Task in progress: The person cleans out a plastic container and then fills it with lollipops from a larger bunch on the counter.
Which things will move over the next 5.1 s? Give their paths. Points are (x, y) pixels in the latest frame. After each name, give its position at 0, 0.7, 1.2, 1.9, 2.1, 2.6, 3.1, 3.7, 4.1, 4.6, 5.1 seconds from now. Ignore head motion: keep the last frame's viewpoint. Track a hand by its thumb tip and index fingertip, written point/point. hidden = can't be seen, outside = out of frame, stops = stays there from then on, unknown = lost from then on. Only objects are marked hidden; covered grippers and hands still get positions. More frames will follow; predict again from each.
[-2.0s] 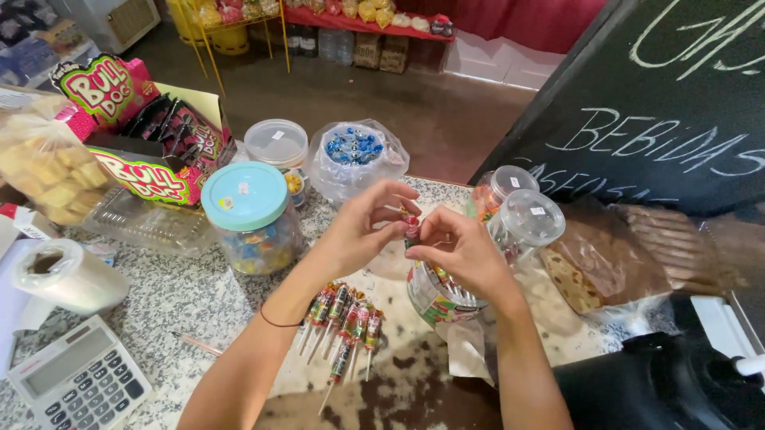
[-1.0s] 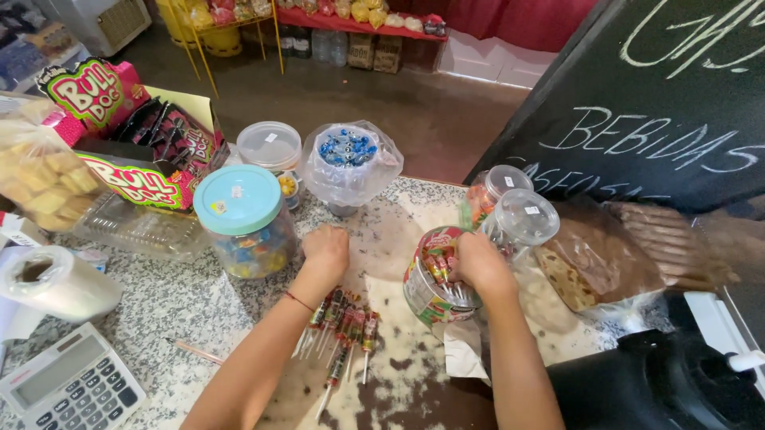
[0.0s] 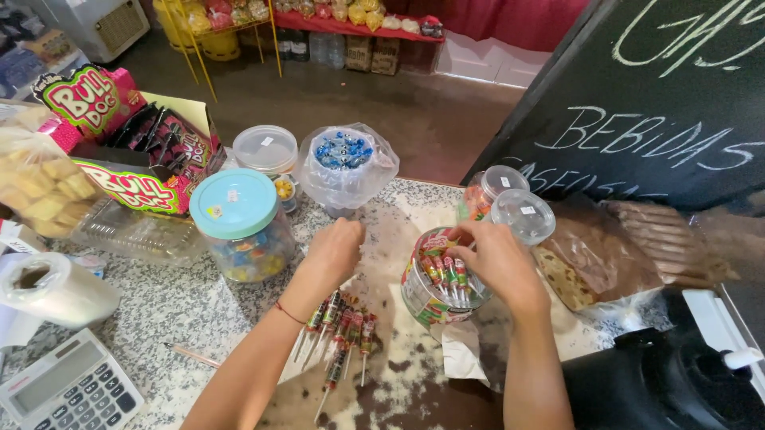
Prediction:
wrapped lollipop: hidden (400, 228) (459, 256) (456, 261) hidden hidden hidden hidden hidden hidden hidden
wrapped lollipop: hidden hidden hidden hidden (381, 228) (408, 218) (458, 210) (437, 265) (443, 270) hidden hidden
wrapped lollipop: (367, 336) (367, 336) (367, 336) (367, 336) (367, 336) (367, 336) (367, 336) (367, 336) (367, 336) (378, 261) (397, 237)
left hand: (352, 255)/(351, 250) (402, 221)/(390, 176) (354, 269)/(354, 273) (351, 264)/(357, 238) (377, 244)/(381, 209) (408, 231)/(404, 193) (383, 289)/(372, 276) (380, 302)/(379, 301) (381, 293)/(389, 294) (389, 232)/(391, 214) (401, 223)/(392, 193)
right hand: (449, 252)/(446, 245) (404, 257)/(410, 247) (456, 278)/(461, 271) (452, 269)/(456, 271) (442, 236)/(440, 237) (407, 250)/(418, 242) (447, 240)/(464, 234) (434, 289)/(448, 277) (437, 264)/(441, 265) (391, 268)/(397, 257) (397, 260)/(407, 248)

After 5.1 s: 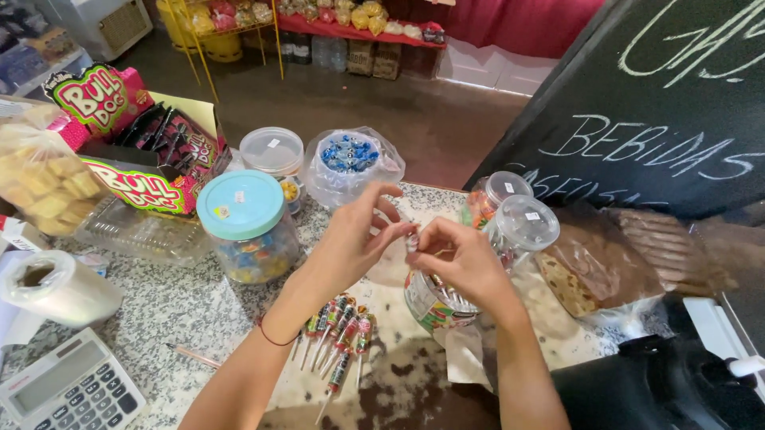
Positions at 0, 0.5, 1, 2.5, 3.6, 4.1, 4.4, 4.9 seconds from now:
wrapped lollipop: (411, 241) (438, 259) (436, 269) hidden hidden hidden hidden hidden
wrapped lollipop: (363, 334) hidden hidden (477, 231) (475, 277) hidden hidden hidden
wrapped lollipop: (349, 332) (349, 332) (349, 332) (349, 332) hidden (374, 286) (393, 253) (423, 233)
left hand: (413, 228)/(404, 198) (386, 312)/(384, 305) (388, 312)/(391, 312) (411, 273)/(408, 258) (368, 286)/(366, 294) (388, 277)/(387, 257) (398, 241)/(395, 227) (400, 217)/(389, 210)
right hand: (406, 265)/(417, 253) (431, 281)/(441, 268) (434, 291)/(435, 285) (467, 261)/(472, 229) (485, 269)/(475, 271) (444, 244)/(436, 239) (396, 271)/(400, 261) (418, 255)/(429, 245)

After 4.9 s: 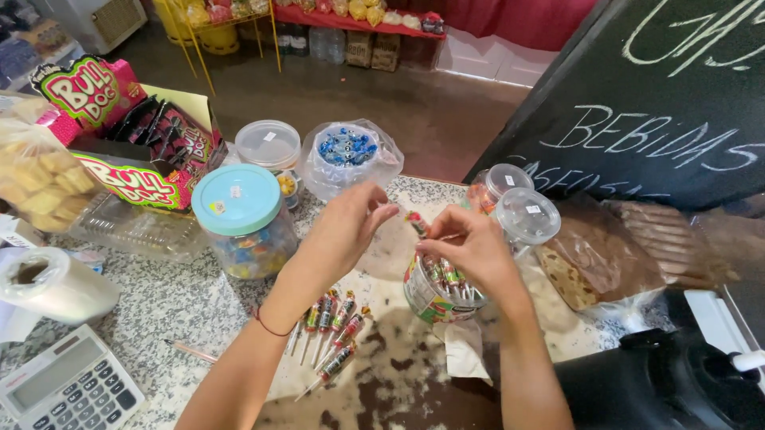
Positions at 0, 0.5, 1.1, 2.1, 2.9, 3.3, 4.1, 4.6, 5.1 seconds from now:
wrapped lollipop: (421, 227) (448, 264) (448, 266) hidden hidden hidden hidden hidden hidden
wrapped lollipop: (351, 328) (351, 328) (351, 328) (411, 238) (438, 258) (439, 263) hidden hidden hidden
wrapped lollipop: (342, 314) (342, 314) (342, 314) (342, 314) hidden hidden (403, 225) (480, 214) (459, 258)
left hand: (397, 211)/(386, 204) (381, 298)/(377, 296) (386, 306)/(394, 295) (411, 221)/(399, 207) (367, 288)/(366, 286) (367, 288)/(368, 291) (403, 231)/(406, 195) (406, 231)/(411, 199) (378, 235)/(386, 221)
right hand: (415, 249)/(427, 239) (450, 276)/(457, 268) (453, 267)/(456, 267) (408, 256)/(399, 233) (435, 282)/(441, 255) (440, 284)/(438, 275) (404, 256)/(414, 244) (467, 242)/(484, 232) (463, 275)/(467, 276)

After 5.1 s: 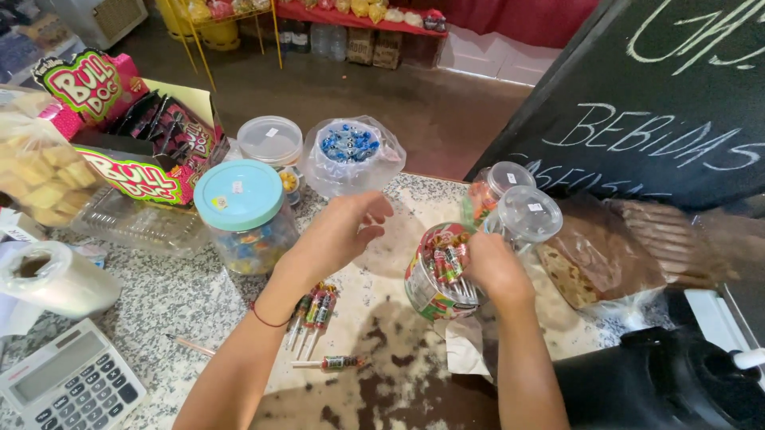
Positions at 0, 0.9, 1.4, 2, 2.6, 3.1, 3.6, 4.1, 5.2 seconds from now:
wrapped lollipop: (338, 363) (347, 342) (428, 245) (475, 221) (451, 251) hidden hidden hidden hidden
small bunch of wrapped lollipops: (316, 308) (316, 308) (316, 308) (316, 308) (316, 308) (315, 302) (369, 285) (382, 289) (382, 289)
left hand: (381, 231)/(389, 218) (375, 226)/(380, 222) (424, 265)/(433, 251) (378, 275)/(372, 250) (344, 260)/(343, 264) (361, 245)/(358, 231) (368, 251)/(365, 236) (372, 233)/(375, 230) (388, 258)/(386, 248)
right hand: (464, 273)/(469, 274) (377, 334)/(375, 331) (440, 238)/(433, 224) (477, 214)/(475, 192) (447, 254)/(450, 239) (286, 355)/(270, 329) (366, 300)/(357, 294) (361, 279)/(364, 276) (477, 247)/(483, 203)

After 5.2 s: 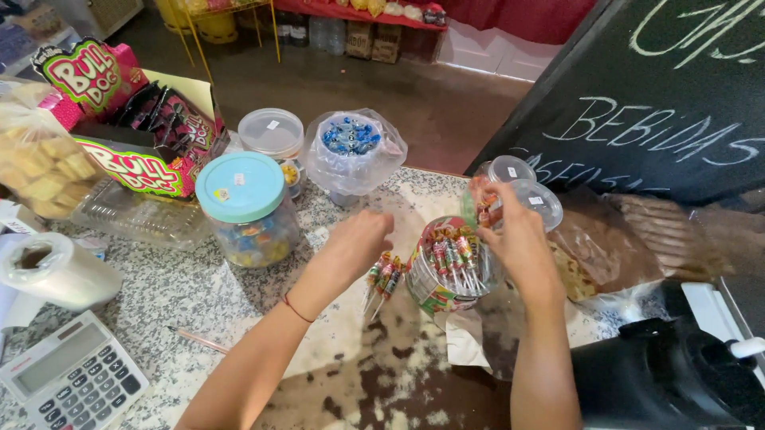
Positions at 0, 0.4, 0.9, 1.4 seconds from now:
wrapped lollipop: (484, 213) (472, 245) (465, 249) (471, 241)
left hand: (388, 250)/(387, 240) (380, 269)/(380, 270) (382, 266)/(382, 263) (381, 296)/(368, 285)
right hand: (478, 239)/(484, 195) (470, 249)/(470, 240) (471, 245)/(466, 244) (474, 220)/(469, 213)

